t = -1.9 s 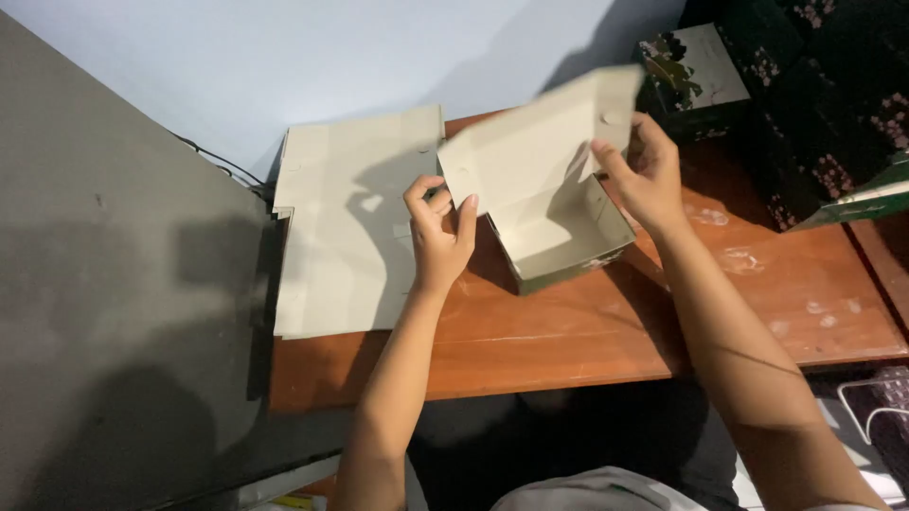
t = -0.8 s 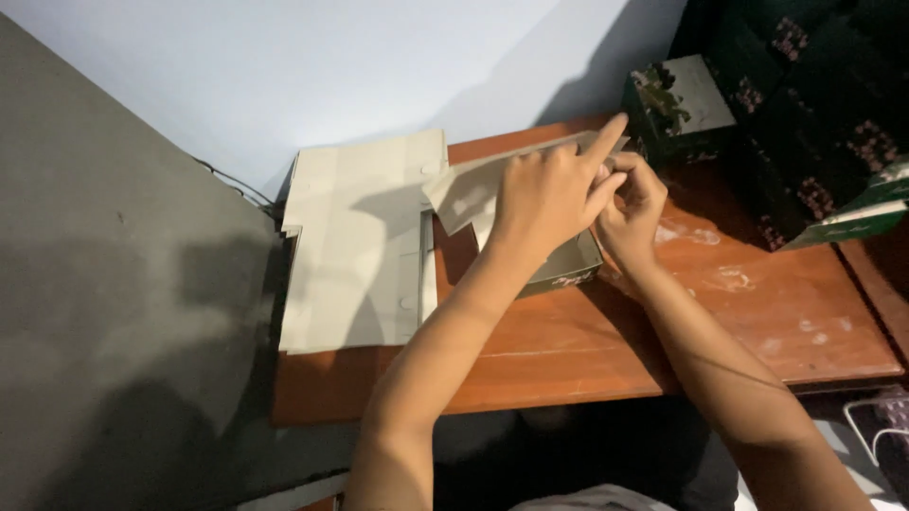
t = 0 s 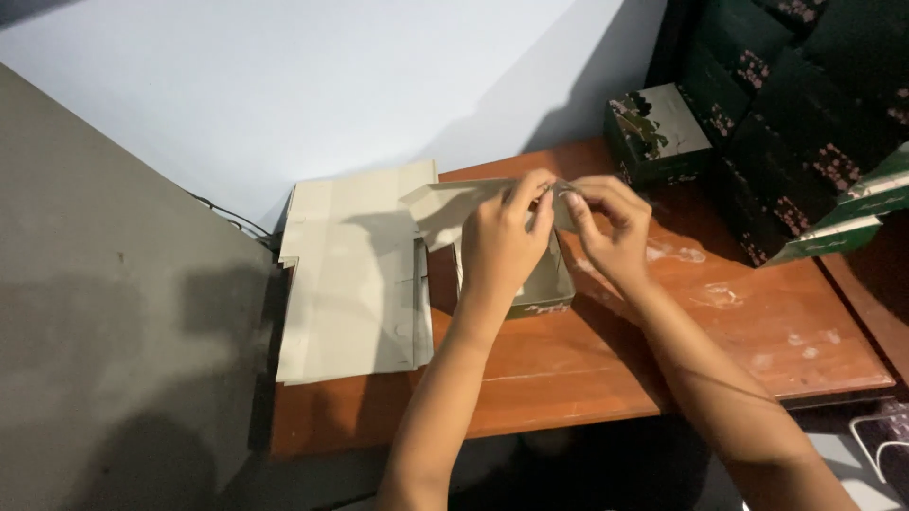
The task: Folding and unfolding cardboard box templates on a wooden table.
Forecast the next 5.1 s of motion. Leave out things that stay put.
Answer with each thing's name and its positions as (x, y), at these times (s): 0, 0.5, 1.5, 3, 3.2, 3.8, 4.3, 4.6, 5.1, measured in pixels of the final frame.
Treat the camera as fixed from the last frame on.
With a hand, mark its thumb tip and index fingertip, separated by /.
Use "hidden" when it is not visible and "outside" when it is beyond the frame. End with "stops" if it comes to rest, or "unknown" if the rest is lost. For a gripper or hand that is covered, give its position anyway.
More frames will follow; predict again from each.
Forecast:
green and white printed cardboard box: (504, 244) (491, 242) (484, 244) (480, 233) (477, 234) (529, 233) (544, 233) (570, 231) (568, 230)
left hand: (547, 195)/(550, 179) (552, 217)/(545, 215) (545, 223)/(541, 221) (551, 205)/(535, 217) (552, 202)/(535, 222) (451, 210)/(454, 207) (474, 233)/(486, 236) (493, 229)/(491, 228) (507, 233)/(501, 242)
right hand: (566, 193)/(563, 198) (556, 210)/(561, 213) (550, 207)/(556, 210) (529, 253)/(537, 187) (530, 249)/(537, 182) (588, 197)/(571, 164) (507, 253)/(528, 221) (513, 238)/(518, 236) (512, 240)/(521, 238)

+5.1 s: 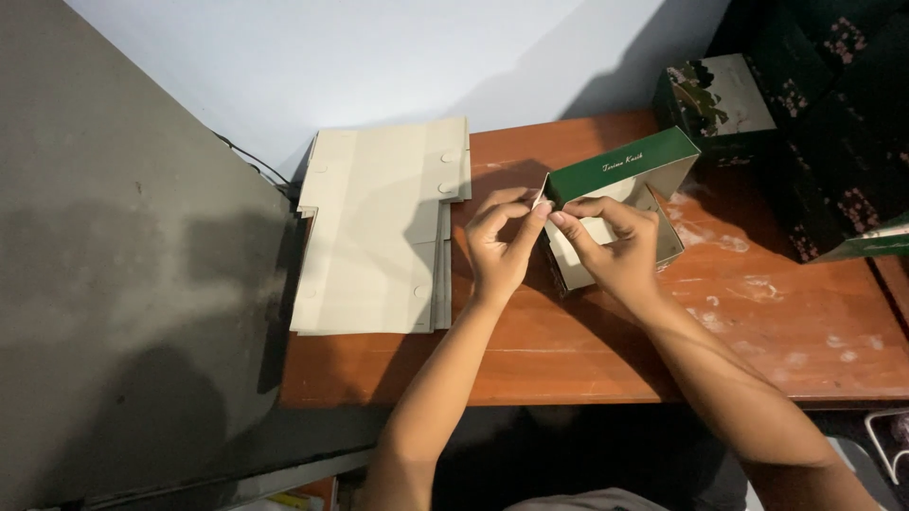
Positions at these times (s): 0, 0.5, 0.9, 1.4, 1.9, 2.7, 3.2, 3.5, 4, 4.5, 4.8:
green and white printed cardboard box: (614, 207) (613, 205) (603, 195) (607, 193) (604, 188) (603, 195) (599, 198) (597, 205) (532, 235) stops
left hand: (547, 204)/(539, 214) (546, 203)/(540, 216) (551, 210)/(541, 218) (547, 202)/(537, 209) (542, 206)/(531, 212) (541, 205)/(529, 210) (550, 212)/(525, 203) (540, 208)/(518, 196) (464, 182)/(459, 164) (471, 182)/(464, 182) (484, 185)/(471, 184)
right hand: (551, 213)/(561, 211) (557, 212)/(561, 209) (565, 205)/(565, 207) (563, 206)/(563, 203) (556, 216)/(560, 212) (557, 211)/(554, 198) (546, 209)/(546, 207) (538, 216)/(536, 208) (568, 206)/(607, 143) (594, 209)/(604, 155) (600, 200)/(610, 142)

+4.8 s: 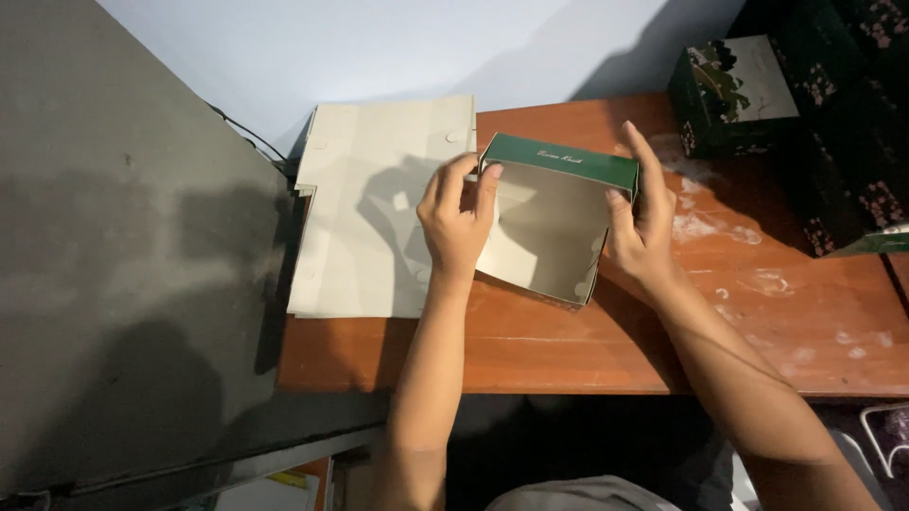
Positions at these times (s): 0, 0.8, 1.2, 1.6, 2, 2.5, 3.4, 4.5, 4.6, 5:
green and white printed cardboard box: (551, 220) (547, 232) (546, 230) (569, 214) (570, 219) (573, 245) (581, 250) (592, 243) stops
left hand: (496, 165)/(483, 164) (483, 162)/(475, 185) (477, 163)/(467, 184) (507, 175)/(495, 185) (509, 186)/(489, 207) (483, 256)/(522, 211) (522, 320)/(532, 228) (548, 284)/(533, 230) stops
right hand: (616, 185)/(632, 123) (593, 193)/(605, 142) (593, 197)/(609, 135) (630, 177)/(639, 110) (623, 221)/(625, 187) (665, 232)/(647, 202) (632, 275)/(605, 250) (609, 273)/(695, 177) (643, 261)/(686, 216) (640, 254)/(648, 258)

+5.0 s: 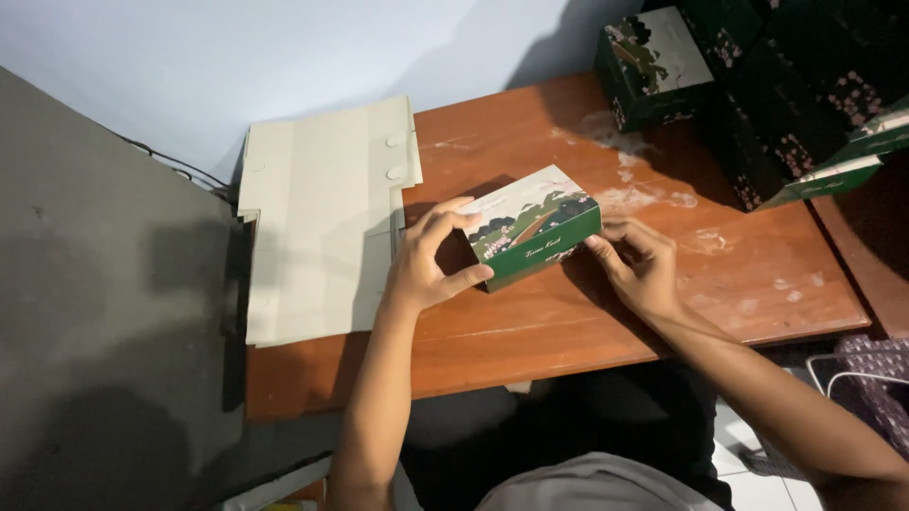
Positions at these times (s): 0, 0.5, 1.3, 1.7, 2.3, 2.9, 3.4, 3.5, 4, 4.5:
green and white printed cardboard box: (531, 227) (526, 225) (528, 225) (534, 199) (523, 207) (526, 205) (536, 171) (596, 81) (677, 19) (671, 15)
left hand: (495, 275)/(476, 228) (496, 282)/(493, 223) (510, 279)/(503, 216) (546, 256)/(547, 178) (502, 286)/(512, 198) (508, 272)/(507, 216) (466, 240)/(450, 177) (449, 233)/(429, 176) (399, 265)/(390, 221) (389, 342)/(391, 265)
right hand: (580, 233)/(587, 236) (584, 231)/(596, 209) (558, 263)/(555, 178) (569, 220)/(580, 203) (576, 210)/(584, 200) (568, 235)/(577, 191) (562, 228)/(562, 157) (585, 156)/(621, 85) (639, 52)/(676, 19) (646, 55)/(676, 29)

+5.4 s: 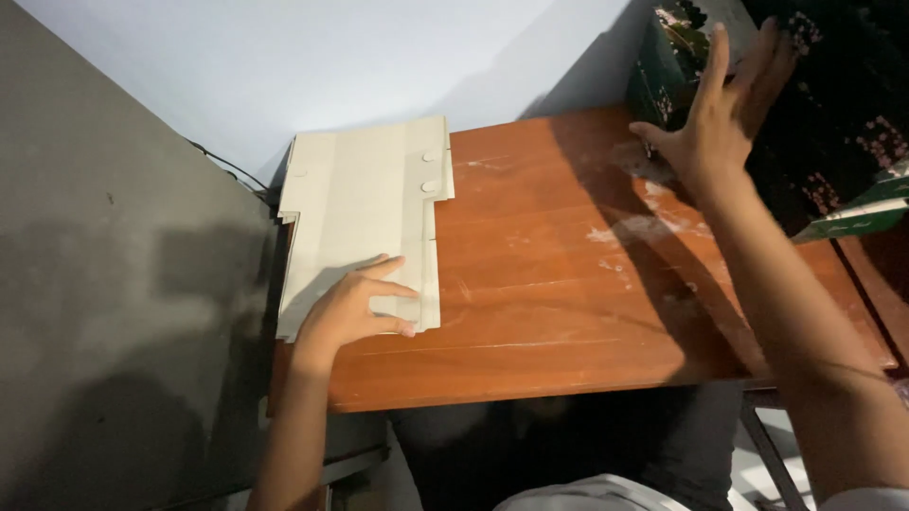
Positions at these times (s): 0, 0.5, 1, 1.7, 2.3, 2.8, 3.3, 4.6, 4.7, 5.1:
flat cardboard box template: (362, 227) (361, 192) (441, 238) (533, 291) (557, 291) (561, 291) (570, 288) (564, 275) stops
left hand: (414, 334)/(418, 299) (359, 206)/(363, 205) unknown
right hand: (628, 123)/(706, 39) (431, 358)/(399, 309) (428, 361)/(400, 301) (593, 200)/(597, 162) (587, 198)/(612, 152) (598, 183)/(638, 122) (577, 209)/(564, 164) (589, 171)/(622, 114) (594, 172)/(631, 117) (541, 214)/(525, 165)

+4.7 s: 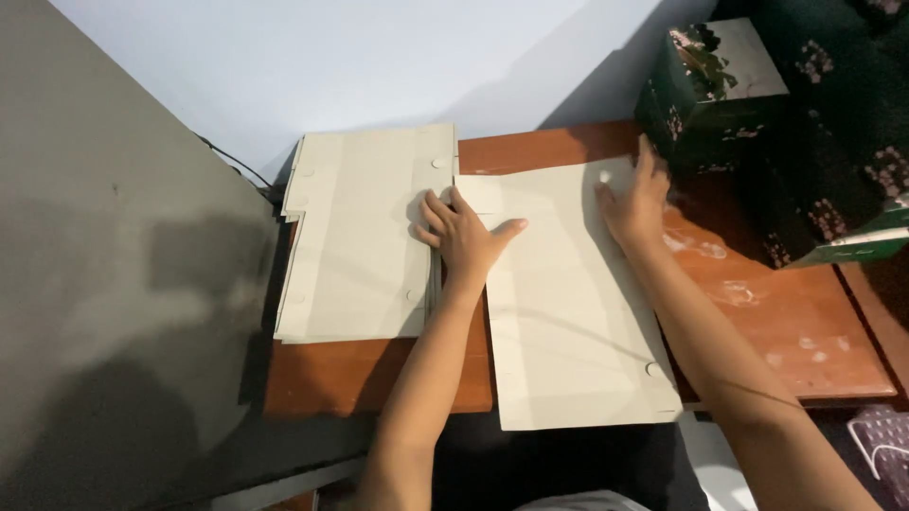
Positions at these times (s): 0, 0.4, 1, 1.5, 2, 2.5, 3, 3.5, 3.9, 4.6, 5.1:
left hand: (522, 224)/(451, 191) (545, 229)/(522, 201) (531, 249)/(529, 215) (569, 273)/(562, 222) (571, 276)/(572, 220) (570, 276)/(569, 221) (562, 269)/(537, 206) (522, 267)/(469, 202) (551, 271)/(522, 225) (533, 313)/(520, 263) (549, 314)/(525, 259)
right hand: (602, 189)/(642, 137) (549, 228)/(535, 179) (550, 230)/(536, 189) (622, 244)/(671, 188) (588, 248)/(577, 212) (608, 295)/(612, 227) (597, 244)/(621, 182) (619, 238)/(625, 210) (594, 234)/(582, 197) (548, 250)/(528, 215) (607, 280)/(650, 231)

